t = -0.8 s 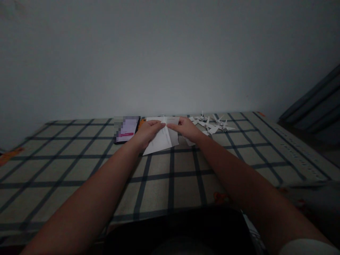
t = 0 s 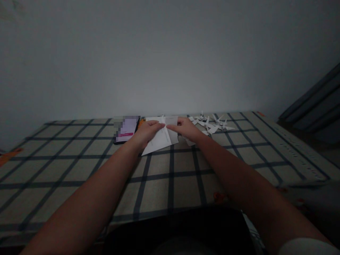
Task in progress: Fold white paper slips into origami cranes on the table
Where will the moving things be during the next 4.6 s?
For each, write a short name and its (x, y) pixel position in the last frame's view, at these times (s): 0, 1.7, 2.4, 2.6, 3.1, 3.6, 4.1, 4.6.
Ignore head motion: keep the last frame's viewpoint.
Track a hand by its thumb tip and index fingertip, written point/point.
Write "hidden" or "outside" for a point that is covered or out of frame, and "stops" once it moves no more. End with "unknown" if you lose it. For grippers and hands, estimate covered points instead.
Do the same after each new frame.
white rectangular paper strip: (173, 130) (173, 125) (173, 123) (172, 122) (173, 122) (172, 120) stops

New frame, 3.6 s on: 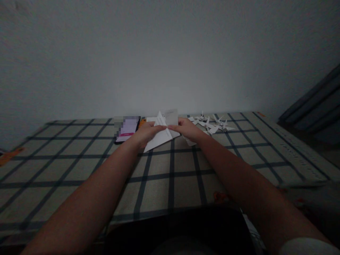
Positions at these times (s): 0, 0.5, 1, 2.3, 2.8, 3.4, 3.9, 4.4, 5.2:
white paper sheet folded into a triangle: (160, 136) (160, 135) (160, 135) (159, 135) (159, 134) (161, 128) (163, 133) (162, 124) (161, 124)
white rectangular paper strip: (172, 120) (172, 120) (172, 119) (169, 116) (175, 121) (171, 113) stops
left hand: (167, 129)/(167, 128) (168, 129)/(166, 128) (167, 129)/(167, 126) (167, 130)/(167, 124) (166, 128)/(166, 123) (164, 121)/(161, 115) (172, 128)/(172, 121) (167, 128)/(167, 127) (167, 127)/(166, 128)

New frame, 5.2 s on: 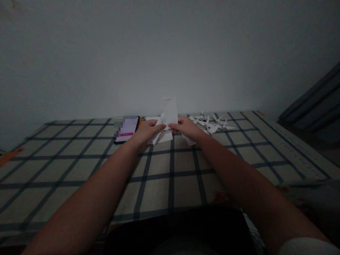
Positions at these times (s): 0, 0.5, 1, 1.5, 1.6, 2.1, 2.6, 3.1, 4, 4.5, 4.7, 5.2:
white paper sheet folded into a triangle: (161, 123) (163, 121) (163, 121) (160, 119) (160, 118) (161, 119) (163, 120) (163, 119) (166, 121) (164, 117) (163, 117) (163, 115)
white rectangular paper strip: (171, 113) (177, 120) (176, 120) (184, 122) (182, 111) (186, 122) (184, 127) (183, 133) stops
left hand: (166, 127)/(165, 128) (166, 126)/(165, 128) (166, 128)/(164, 129) (163, 123)/(162, 125) (165, 124)/(163, 125) (166, 123)/(164, 126) (168, 124)/(165, 126) (167, 124)/(167, 125) (173, 129)/(171, 122) (155, 116)/(159, 116) (155, 118)/(158, 115) (153, 116)/(160, 113)
right hand: (168, 126)/(170, 127) (167, 127)/(169, 127) (167, 126)/(170, 128) (170, 122)/(173, 127) (175, 117)/(177, 121) (185, 121)/(190, 130) unknown

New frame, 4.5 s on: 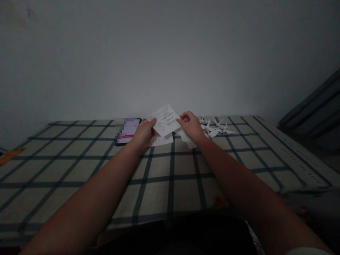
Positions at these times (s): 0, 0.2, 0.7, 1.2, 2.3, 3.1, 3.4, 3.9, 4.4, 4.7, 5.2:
left hand: (157, 119)/(160, 119) (157, 121)/(159, 118) (155, 119)/(161, 116) (159, 116)/(165, 119) (167, 125)/(166, 125) (167, 126)/(166, 125) (167, 126)/(165, 126) (167, 125)/(165, 129) (165, 124)/(163, 126) (165, 123)/(163, 125) (163, 120)/(161, 124)
right hand: (178, 120)/(180, 118) (177, 127)/(169, 121) (168, 129)/(169, 131) (175, 119)/(175, 120) (172, 120)/(172, 124) (172, 120)/(172, 124) (172, 120)/(172, 123) (178, 116)/(177, 119) stops

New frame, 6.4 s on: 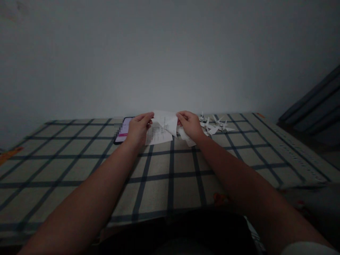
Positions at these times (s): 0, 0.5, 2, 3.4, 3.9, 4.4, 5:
left hand: (154, 115)/(153, 116) (153, 113)/(151, 114) (166, 123)/(164, 126) (166, 124)/(163, 130) (166, 123)/(163, 129) (167, 125)/(165, 131) (168, 127)/(165, 130)
right hand: (176, 114)/(176, 118) (176, 115)/(175, 118) (174, 115)/(175, 119) (168, 124)/(168, 126) (170, 122)/(171, 125) stops

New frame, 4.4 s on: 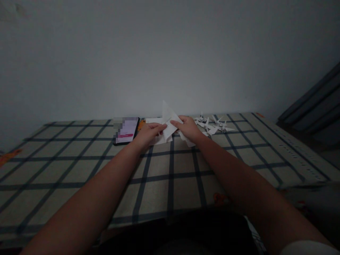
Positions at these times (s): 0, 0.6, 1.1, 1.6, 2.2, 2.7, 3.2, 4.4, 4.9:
white paper sheet folded into a triangle: (169, 120) (170, 121) (171, 122) (178, 116) (174, 120) (169, 129) (165, 123) (166, 132) (165, 130)
left hand: (167, 126)/(164, 131) (167, 127)/(165, 131) (168, 128)/(164, 132) (167, 129)/(165, 133) (163, 123)/(164, 126) (167, 126)/(165, 127) (159, 122)/(158, 120) (168, 126)/(166, 129) (164, 123)/(163, 126)
right hand: (170, 122)/(172, 125) (170, 124)/(171, 125) (169, 124)/(169, 125) (175, 116)/(176, 117) (173, 118)/(174, 119) (168, 126)/(170, 128) (174, 119)/(171, 117) (169, 126)/(170, 129) (167, 124)/(171, 129)

